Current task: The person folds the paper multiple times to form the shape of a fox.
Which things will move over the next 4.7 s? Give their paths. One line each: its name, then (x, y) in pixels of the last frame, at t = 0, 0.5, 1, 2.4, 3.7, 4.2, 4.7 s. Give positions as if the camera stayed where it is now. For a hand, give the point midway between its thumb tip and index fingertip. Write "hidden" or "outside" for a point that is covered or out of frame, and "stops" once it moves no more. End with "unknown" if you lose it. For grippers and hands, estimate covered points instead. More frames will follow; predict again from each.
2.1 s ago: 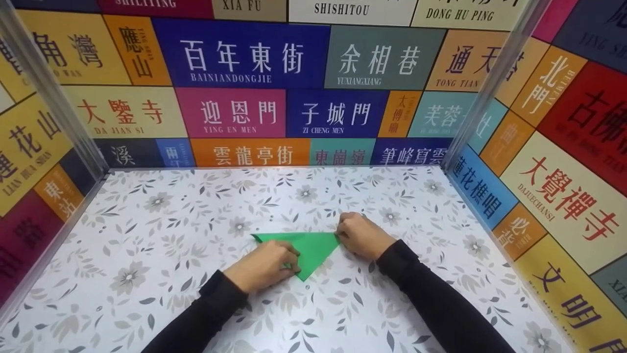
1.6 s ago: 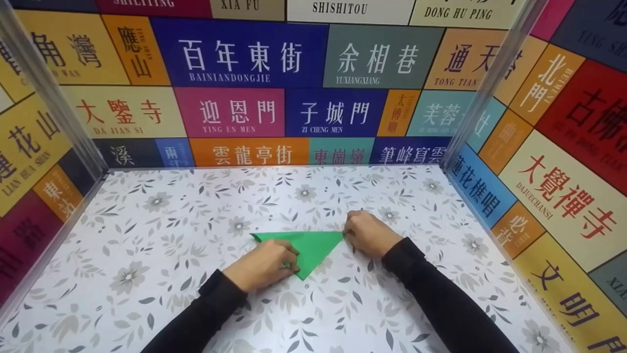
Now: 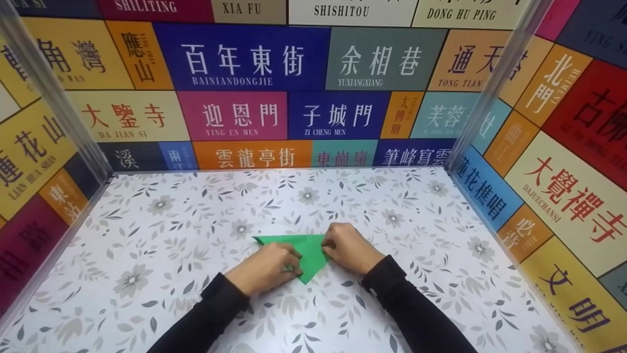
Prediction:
left hand: (305, 270) (304, 269) (308, 244) (309, 228) (288, 229) (282, 228) (276, 229)

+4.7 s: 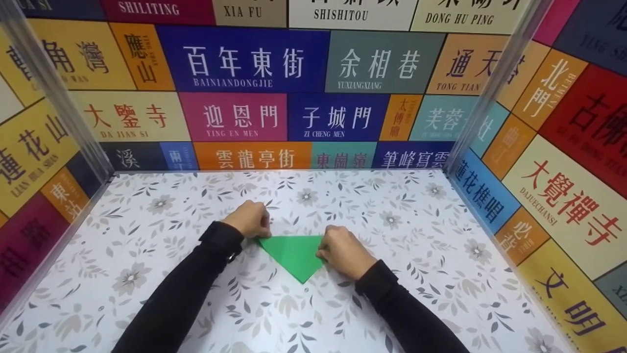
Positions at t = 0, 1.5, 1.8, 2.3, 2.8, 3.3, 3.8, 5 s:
left hand: (274, 229) (255, 229) (255, 229) (260, 229) (288, 231) (299, 237) (298, 236) (297, 228)
right hand: (324, 248) (323, 248) (324, 247) (324, 248) (324, 248) (324, 248) (324, 247) (325, 234)

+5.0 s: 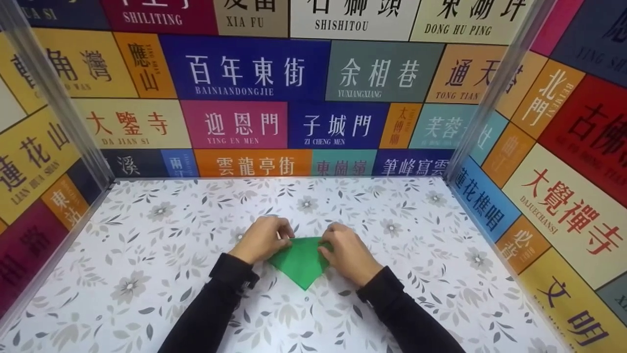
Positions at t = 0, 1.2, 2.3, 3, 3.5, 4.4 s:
green folded paper: (303, 259) (308, 243) (308, 251) (304, 245) (303, 245) (283, 227)
left hand: (297, 236) (309, 226) (315, 233) (308, 230) (307, 229) (283, 215)
right hand: (326, 242) (322, 227) (321, 233) (325, 230) (326, 229) (357, 210)

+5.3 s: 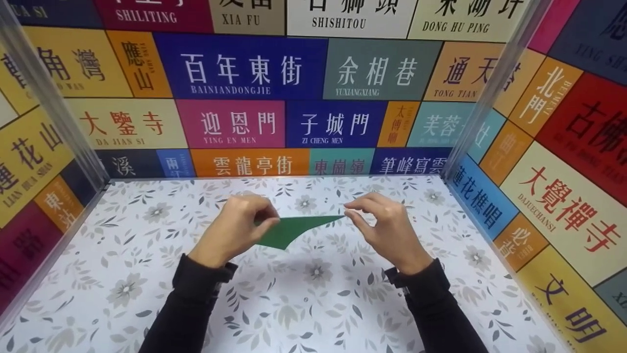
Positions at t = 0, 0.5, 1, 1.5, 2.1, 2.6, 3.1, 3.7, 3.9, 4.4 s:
green folded paper: (286, 229) (295, 238) (301, 243) (303, 244) (305, 246) (307, 249) (308, 251) (307, 251) (308, 246) (312, 244)
left hand: (284, 217) (296, 223) (303, 229) (308, 230) (309, 229) (315, 231) (317, 232) (315, 232) (311, 230) (305, 228)
right hand: (352, 206) (336, 218) (329, 226) (326, 228) (327, 229) (325, 229) (325, 230) (325, 231) stops

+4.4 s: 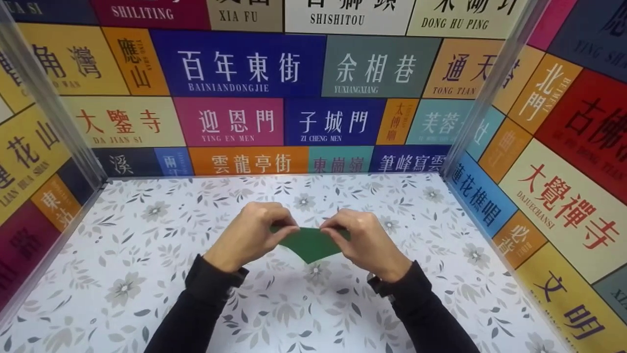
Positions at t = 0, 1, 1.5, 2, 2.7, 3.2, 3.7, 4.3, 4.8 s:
green folded paper: (311, 242) (318, 235) (323, 231) (330, 225) (324, 231) (319, 235) (315, 243) (306, 252) (298, 265)
left hand: (304, 226) (283, 216) (274, 211) (266, 207) (274, 207) (294, 217) (302, 226) (301, 229) (290, 238)
right hand: (328, 226) (338, 219) (344, 216) (353, 211) (345, 216) (341, 219) (335, 225) (326, 231) (325, 238)

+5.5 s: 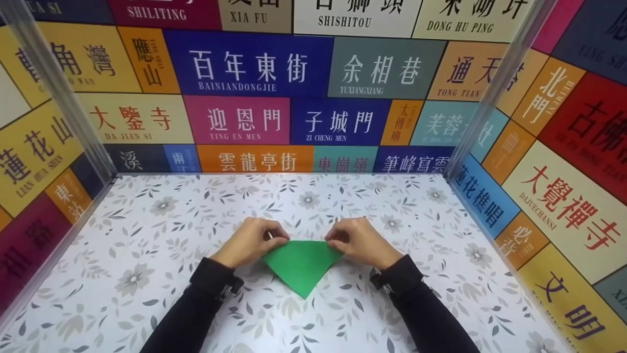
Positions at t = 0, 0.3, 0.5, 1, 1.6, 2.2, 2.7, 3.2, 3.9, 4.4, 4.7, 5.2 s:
left hand: (294, 237) (291, 241) (287, 241) (292, 246) (295, 253) stops
right hand: (334, 239) (336, 239) (338, 240) (341, 239) (338, 240) (328, 249) (319, 277) (319, 284) stops

